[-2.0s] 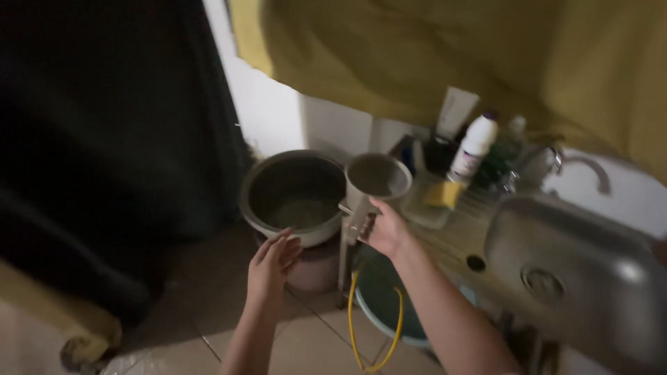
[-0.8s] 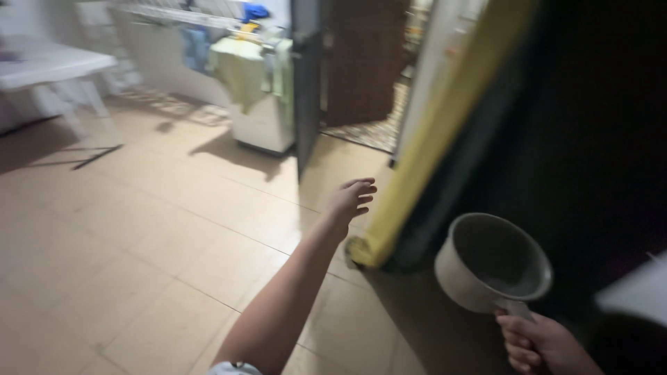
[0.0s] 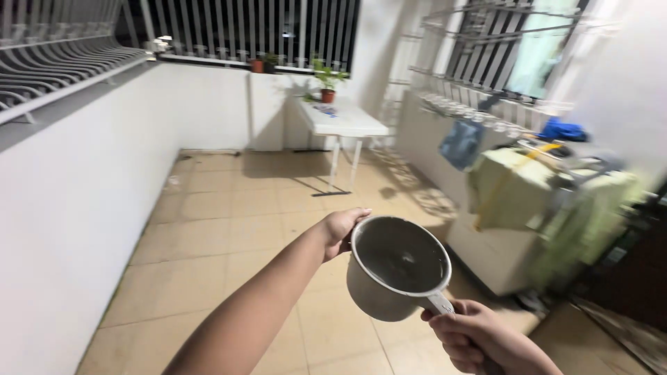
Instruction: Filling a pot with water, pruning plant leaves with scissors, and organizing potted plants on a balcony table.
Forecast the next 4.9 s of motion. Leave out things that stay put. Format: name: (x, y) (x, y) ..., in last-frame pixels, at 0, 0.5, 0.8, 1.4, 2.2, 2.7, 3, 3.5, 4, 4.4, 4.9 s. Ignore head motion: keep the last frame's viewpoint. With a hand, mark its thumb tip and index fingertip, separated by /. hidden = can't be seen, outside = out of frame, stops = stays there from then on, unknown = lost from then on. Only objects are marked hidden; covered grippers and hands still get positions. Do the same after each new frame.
gray plastic water dipper: (396, 269) (323, 162) (309, 133) (296, 101) (312, 95) (314, 99) (316, 102) (325, 101) stops
left hand: (367, 210)/(380, 225) (305, 136)/(316, 153) (293, 106)/(305, 122) (287, 83)/(295, 96) (309, 88)/(312, 95) (310, 96)/(312, 99) (313, 101)/(315, 104) (324, 102)/(326, 104) (338, 92)/(338, 95) (333, 94)/(334, 98) (325, 92)/(327, 91)
right hand: (436, 321)/(427, 319) (346, 186)/(344, 189) (329, 141)/(325, 147) (310, 103)/(308, 111) (318, 97)/(318, 102) (318, 101)/(320, 105) (320, 103)/(321, 107) (329, 103)/(329, 106) (332, 103)/(333, 105) stops

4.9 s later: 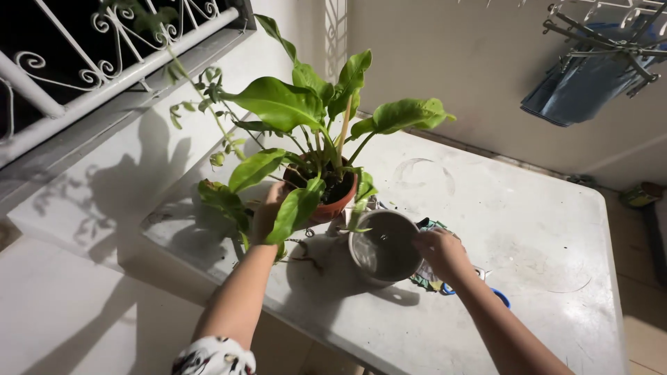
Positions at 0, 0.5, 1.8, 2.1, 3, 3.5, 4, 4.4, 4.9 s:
left hand: (294, 202)/(290, 188) (313, 221)/(308, 216) (299, 167)/(298, 174) (290, 157)/(291, 164) (309, 185)/(303, 187) (271, 215)/(261, 215) outside/(10, 289) outside outside
right hand: (417, 246)/(414, 239) (372, 201)/(359, 202) (408, 235)/(404, 234) (371, 184)/(358, 182) (380, 194)/(371, 193) (380, 155)/(370, 150) (313, 120)/(312, 91) outside outside

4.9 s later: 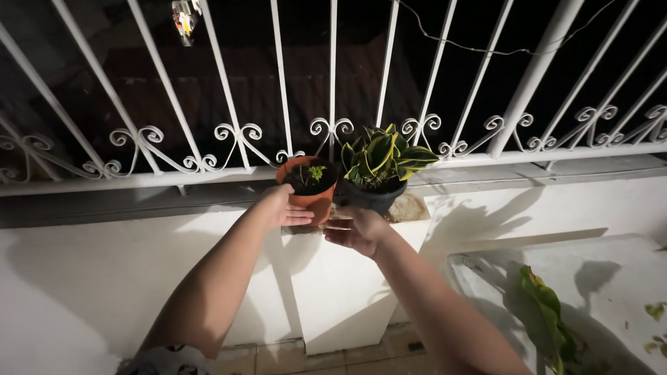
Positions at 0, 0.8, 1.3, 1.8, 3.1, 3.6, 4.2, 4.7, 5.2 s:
small orange pot with seedling: (308, 187) (174, 239) (112, 286) (88, 283) hidden hidden hidden hidden hidden
snake plant in black pot: (376, 175) (376, 175) (376, 175) (376, 175) (376, 175) (376, 175) (387, 169) (398, 165) (434, 154)
left hand: (293, 185)/(299, 195) (157, 252)/(171, 253) (99, 312)/(106, 291) (84, 305)/(84, 285) (75, 320)/(68, 323) (252, 239)/(253, 238) (371, 180)/(369, 204) (378, 173)/(383, 181) (410, 158)/(419, 163)
right hand: (340, 208)/(329, 213) (216, 225)/(213, 233) (156, 287)/(155, 286) (130, 278)/(133, 276) (104, 310)/(104, 305) (343, 252)/(342, 251) (425, 223)/(421, 220) (423, 175)/(417, 175) (455, 161)/(448, 161)

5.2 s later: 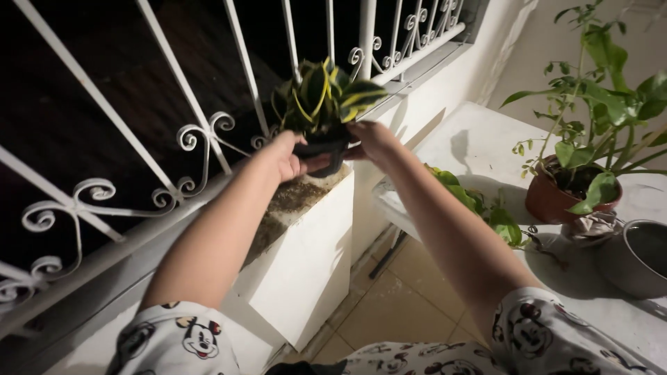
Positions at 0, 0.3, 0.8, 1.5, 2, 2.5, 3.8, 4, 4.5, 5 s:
large leafy plant in red-brown pot: (571, 191) (571, 191) (571, 191) (571, 191) (557, 182) (554, 173) (526, 147) (471, 155) (275, 208) (261, 198)
snake plant in black pot: (323, 123) (318, 135) stops
left hand: (306, 139)/(314, 139) (305, 148)/(316, 150) (350, 161)/(360, 178) (511, 187)/(510, 194) (524, 186)/(520, 186) (535, 173)/(528, 183) (475, 136)/(465, 143) (406, 138)/(395, 150) (182, 187)/(214, 191) (172, 219)/(189, 218)
right hand: (349, 122)/(341, 124) (347, 138)/(340, 139) (370, 152)/(370, 146) (601, 213)/(588, 212) (594, 193)/(592, 188) (574, 186)/(569, 181) (552, 127)/(549, 133) (484, 121)/(478, 132) (293, 169)/(293, 172) (287, 181)/(287, 186)

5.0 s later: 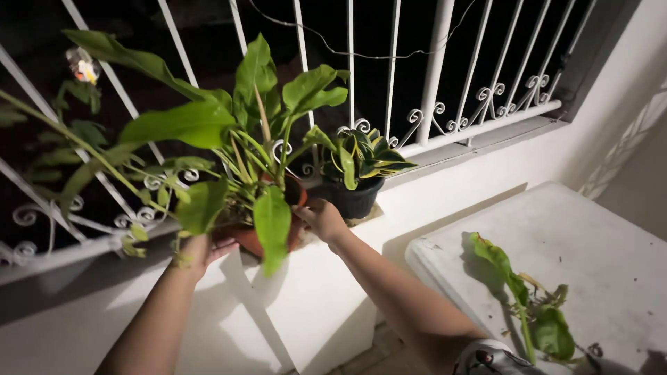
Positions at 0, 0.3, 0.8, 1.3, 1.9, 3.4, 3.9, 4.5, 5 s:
gray plastic water dipper: outside outside outside outside outside outside outside (648, 373) (410, 232)
snake plant in black pot: (355, 177) (355, 177) (347, 183) (504, 221) outside (626, 289) stops
crumpled light gray rag: outside outside outside outside outside (649, 348) stops
left hand: (211, 214)/(226, 218) (248, 261)/(258, 260) (326, 222)/(325, 214) (432, 239)/(436, 242) (661, 370)/(638, 351) (578, 345)/(582, 322) outside (570, 353)/(568, 354) (378, 251)/(375, 229)
right hand: (297, 209)/(298, 214) (350, 209)/(341, 214) (358, 182)/(339, 193) (521, 230)/(495, 229) outside outside outside (656, 352)/(659, 364) (441, 217)/(440, 228)

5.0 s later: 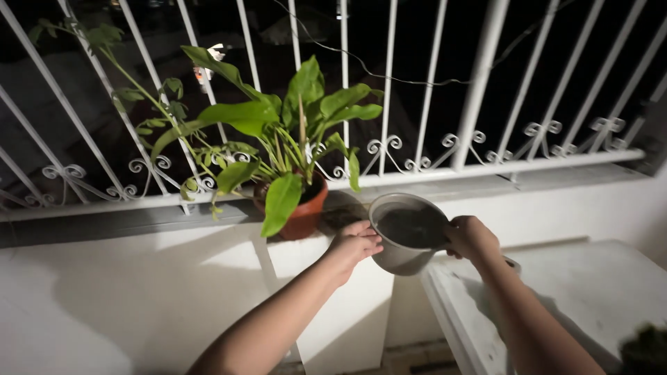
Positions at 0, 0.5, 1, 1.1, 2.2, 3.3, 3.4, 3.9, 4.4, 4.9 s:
gray plastic water dipper: (407, 232) (379, 196) (370, 198) (370, 198) (370, 198) (370, 198) (370, 198) (370, 198) hidden hidden
left hand: (376, 243)/(380, 225) (356, 215)/(353, 198) (339, 226)/(335, 216) (325, 221)/(326, 209) (264, 182)/(271, 174) (283, 189)/(286, 180) (298, 194)/(302, 183) (449, 291)/(458, 280) (559, 368)/(565, 358) outside
right hand: (447, 229)/(446, 240) (404, 187)/(407, 200) (363, 189)/(361, 187) (356, 184)/(353, 186) (336, 166)/(340, 167) (361, 168)/(363, 169) (376, 173)/(377, 169) (500, 316)/(501, 303) outside outside

